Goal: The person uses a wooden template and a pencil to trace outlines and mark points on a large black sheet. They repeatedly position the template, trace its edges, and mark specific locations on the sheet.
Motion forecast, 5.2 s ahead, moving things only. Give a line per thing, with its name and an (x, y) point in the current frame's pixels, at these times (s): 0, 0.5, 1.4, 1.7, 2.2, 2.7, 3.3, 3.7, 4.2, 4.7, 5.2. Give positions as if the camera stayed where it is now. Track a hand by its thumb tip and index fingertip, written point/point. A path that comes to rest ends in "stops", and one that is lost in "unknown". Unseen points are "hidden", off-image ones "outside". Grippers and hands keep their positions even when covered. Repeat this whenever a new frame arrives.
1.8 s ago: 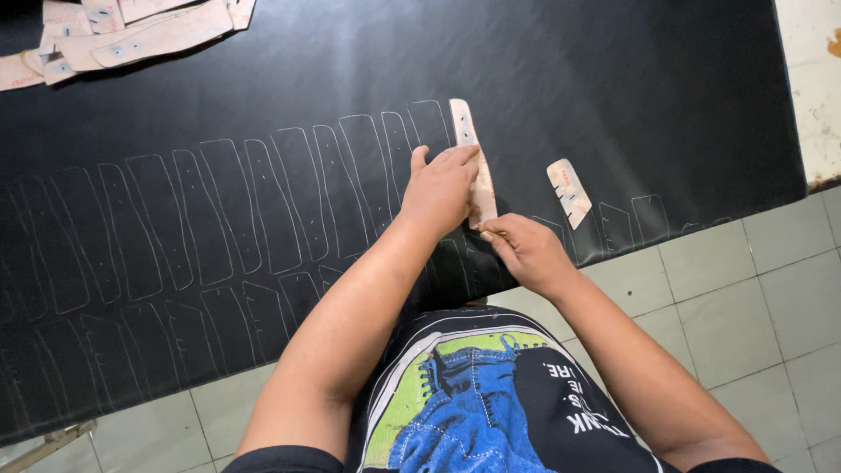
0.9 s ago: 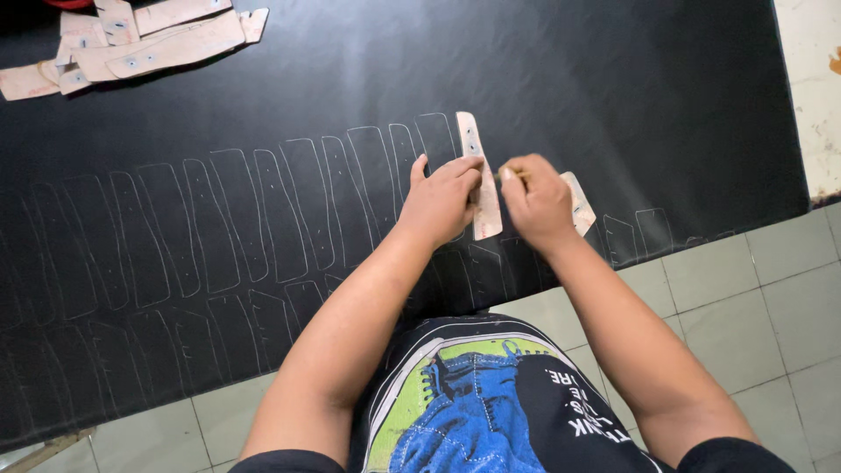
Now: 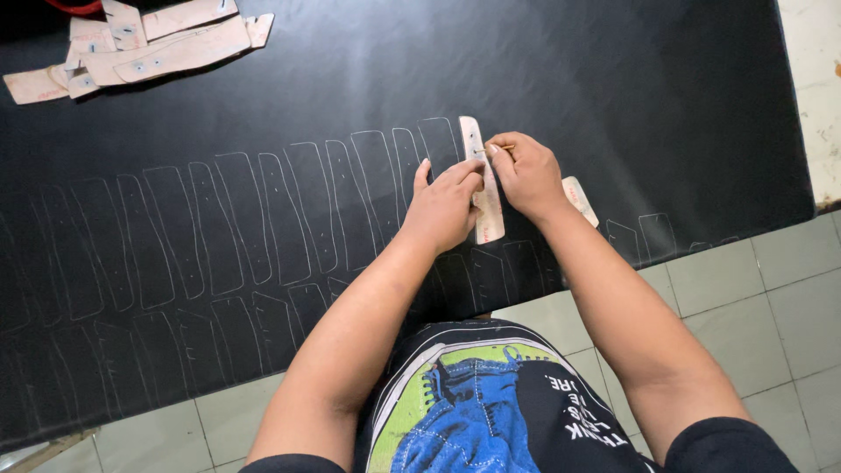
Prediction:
long tapered wooden template: (484, 180) (475, 171) (497, 199) (505, 185) (498, 168) (499, 170) (501, 171) stops
thin yellowish pencil: (494, 147) (526, 189) hidden hidden (521, 181) (531, 185) (533, 188) (534, 187) (532, 173) (504, 178) (494, 125)
small notched wooden template: (580, 201) (598, 196) (635, 188) (649, 207) stops
left hand: (474, 213)/(478, 190) (473, 219)/(494, 189) (453, 190)/(454, 186) (485, 174)/(487, 150) (496, 216)/(479, 159) (499, 215)/(484, 160) (502, 217)/(487, 162) (503, 219)/(490, 164) (505, 214)/(507, 198) (525, 221)/(512, 213) (527, 215)/(516, 198)
right hand: (493, 148)/(491, 146) (528, 196)/(523, 180) (565, 186)/(558, 182) (521, 197)/(518, 200) (505, 187)/(513, 177) (517, 197)/(515, 169) (519, 201)/(518, 171) (520, 203)/(519, 173) (523, 185)/(520, 168) (500, 179)/(501, 178) (489, 122)/(488, 120)

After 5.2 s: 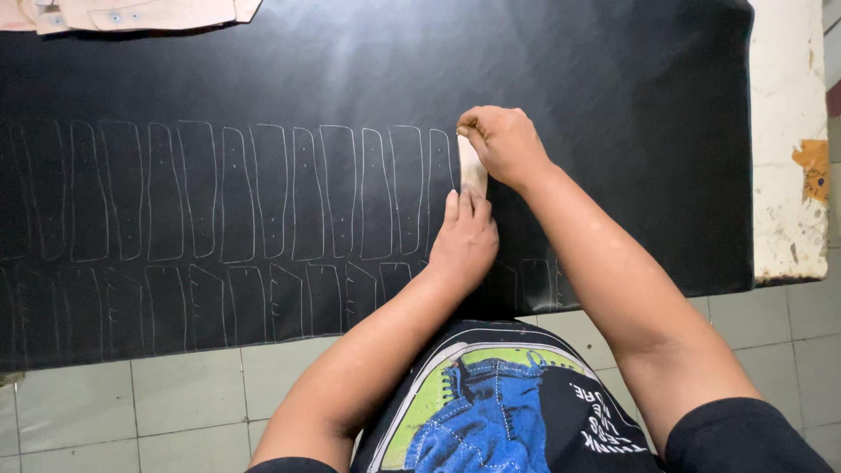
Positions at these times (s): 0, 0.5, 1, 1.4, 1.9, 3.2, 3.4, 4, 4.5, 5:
long tapered wooden template: (473, 183) (471, 190) (475, 195) (477, 196) (478, 196) (475, 197) (475, 198) (463, 177) (495, 205) (504, 195)
thin yellowish pencil: (465, 130) (476, 131) (496, 181) (496, 249) (486, 263) (492, 233) (495, 242) (528, 237) (528, 225) (529, 213)
left hand: (486, 229)/(479, 209) (485, 232)/(479, 219) (464, 228)/(476, 217) (467, 237)/(474, 222) (469, 239)/(480, 209) (465, 214)/(470, 215) (464, 215)/(468, 217) (466, 215)/(450, 176) (455, 190)/(456, 185) (484, 236)/(489, 189)
right hand: (460, 126)/(461, 124) (474, 130)/(475, 129) (495, 181)/(494, 178) (496, 255)/(494, 249) (487, 269)/(487, 263) (491, 238)/(488, 230) (494, 246)/(492, 239) (526, 245)/(524, 233) (554, 219)/(540, 217) (505, 224)/(522, 213)

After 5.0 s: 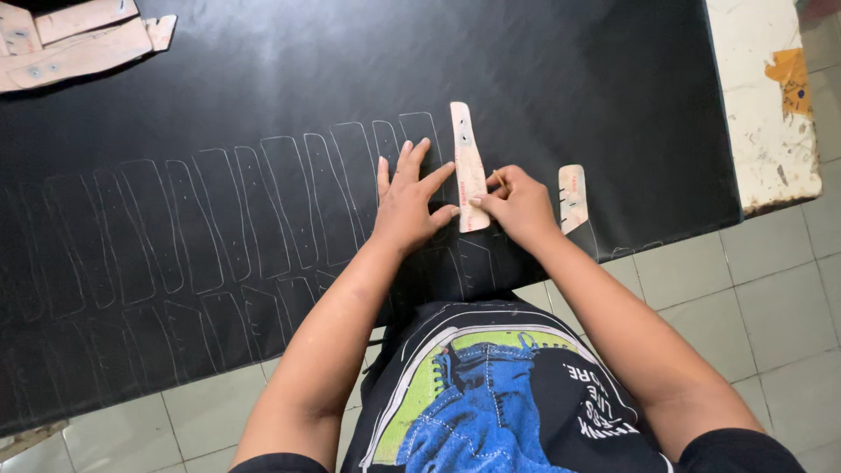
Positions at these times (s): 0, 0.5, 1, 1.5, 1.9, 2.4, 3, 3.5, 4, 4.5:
thin yellowish pencil: (498, 180) (496, 194) (497, 194) (495, 195) (493, 197) (468, 152) (455, 120) (461, 96) (500, 207) (497, 228)
left hand: (455, 213)/(450, 164) (458, 213)/(453, 169) (459, 211)/(453, 167) (459, 211)/(452, 167) (458, 212)/(453, 172) (476, 215)/(461, 180) (481, 211)/(472, 189) (477, 205)/(472, 174) (465, 205)/(472, 194) (457, 208)/(461, 177)
right hand: (475, 197)/(492, 182) (485, 202)/(482, 185) (487, 203)/(484, 184) (484, 208)/(481, 184) (484, 209)/(483, 187) (467, 159)/(464, 156) (448, 123)/(450, 120) (458, 97)/(459, 95) (501, 212)/(500, 205) (499, 233)/(496, 226)

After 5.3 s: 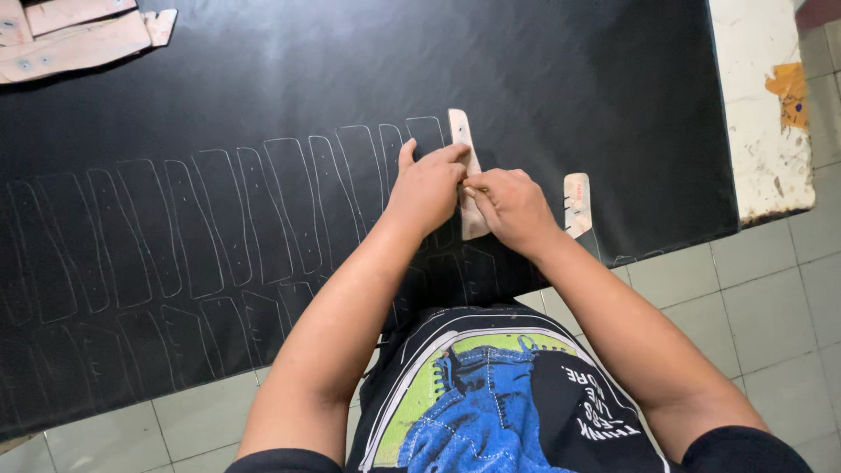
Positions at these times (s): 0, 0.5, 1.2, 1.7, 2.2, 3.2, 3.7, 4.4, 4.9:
long tapered wooden template: (469, 168) (469, 173) (469, 171) (465, 161) (400, 159) (484, 160) (484, 163) stops
thin yellowish pencil: (469, 188) (482, 126) (488, 143) hidden hidden (508, 169) (509, 172) (512, 177) (512, 179)
small notched wooden template: (577, 204) (577, 204) (577, 204) (584, 197) (647, 165) (647, 184) stops
left hand: (457, 186)/(461, 184) (457, 198)/(463, 182) (459, 194)/(461, 177) (486, 207)/(457, 159) (427, 190)/(379, 173) (479, 208)/(464, 157) (484, 212)/(471, 164) (483, 213)/(472, 172) (483, 213)/(474, 176)
right hand: (475, 192)/(472, 185) (482, 127)/(478, 122) (492, 143)/(488, 139) (552, 231)/(555, 203) (603, 194)/(603, 170) (489, 177)/(496, 168) (493, 190)/(497, 167) (499, 201)/(496, 167) (498, 202)/(497, 168)

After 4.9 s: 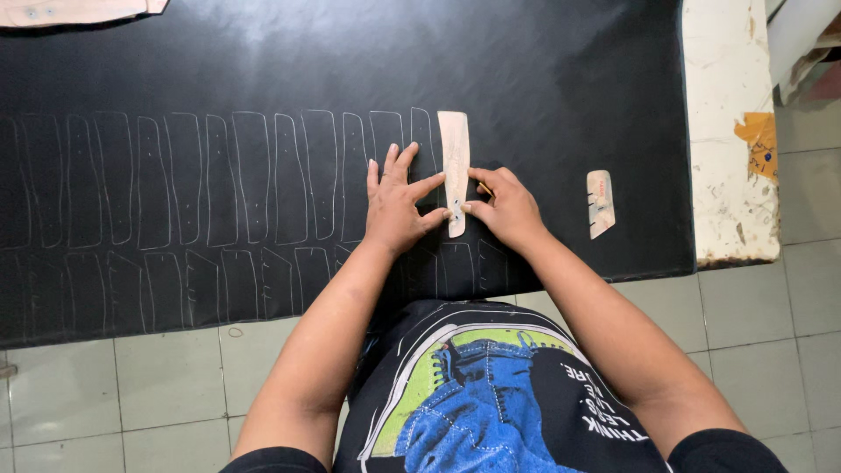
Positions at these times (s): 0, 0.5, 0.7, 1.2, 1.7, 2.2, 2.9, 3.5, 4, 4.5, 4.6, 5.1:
long tapered wooden template: (456, 172) (457, 172) (457, 175) (458, 176) (463, 174) (463, 178) stops
thin yellowish pencil: (482, 187) (472, 149) (451, 158) (446, 149) (448, 111) (478, 119) (485, 236) (471, 252) (464, 198) (473, 217) (479, 222) (508, 220)
left hand: (448, 215)/(444, 177) (460, 216)/(454, 187) (466, 217)/(453, 182) (472, 221)/(467, 205) (473, 213)/(466, 204) (464, 221)/(464, 206) (454, 222)/(467, 194) (457, 210)/(466, 198) (451, 198)/(460, 198) (454, 203)/(465, 199) (453, 202)/(464, 198) (476, 215)/(460, 182)
right hand: (465, 207)/(469, 173) (469, 156)/(471, 156) (446, 155)/(451, 154) (439, 149)/(447, 146) (444, 109)/(448, 108) (476, 116)/(481, 115) (482, 240)/(482, 234) (471, 257)/(471, 250) (467, 206)/(466, 199) (475, 223)/(477, 218) (481, 225)/(481, 220) (507, 223)/(504, 227)

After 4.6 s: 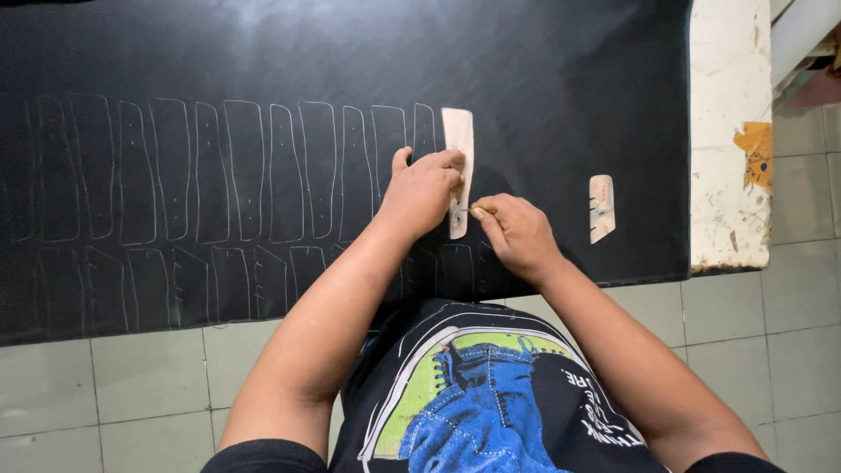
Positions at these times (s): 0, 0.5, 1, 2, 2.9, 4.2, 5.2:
long tapered wooden template: (463, 172) (460, 170) (484, 162) (488, 170) stops
thin yellowish pencil: (476, 212) (506, 211) (508, 207) (511, 201) (511, 204) (491, 118) (518, 222)
left hand: (448, 190)/(459, 186) (471, 204)/(456, 168) (442, 175)/(438, 171) (471, 218)/(476, 174) (471, 220)/(475, 176) (502, 200)/(494, 185) (481, 211)/(486, 177)
right hand: (477, 215)/(478, 209) (504, 214)/(501, 218) (534, 203)/(513, 207) (501, 205)/(499, 190) (500, 215)/(500, 191) (486, 113)/(490, 114) (518, 226)/(519, 222)

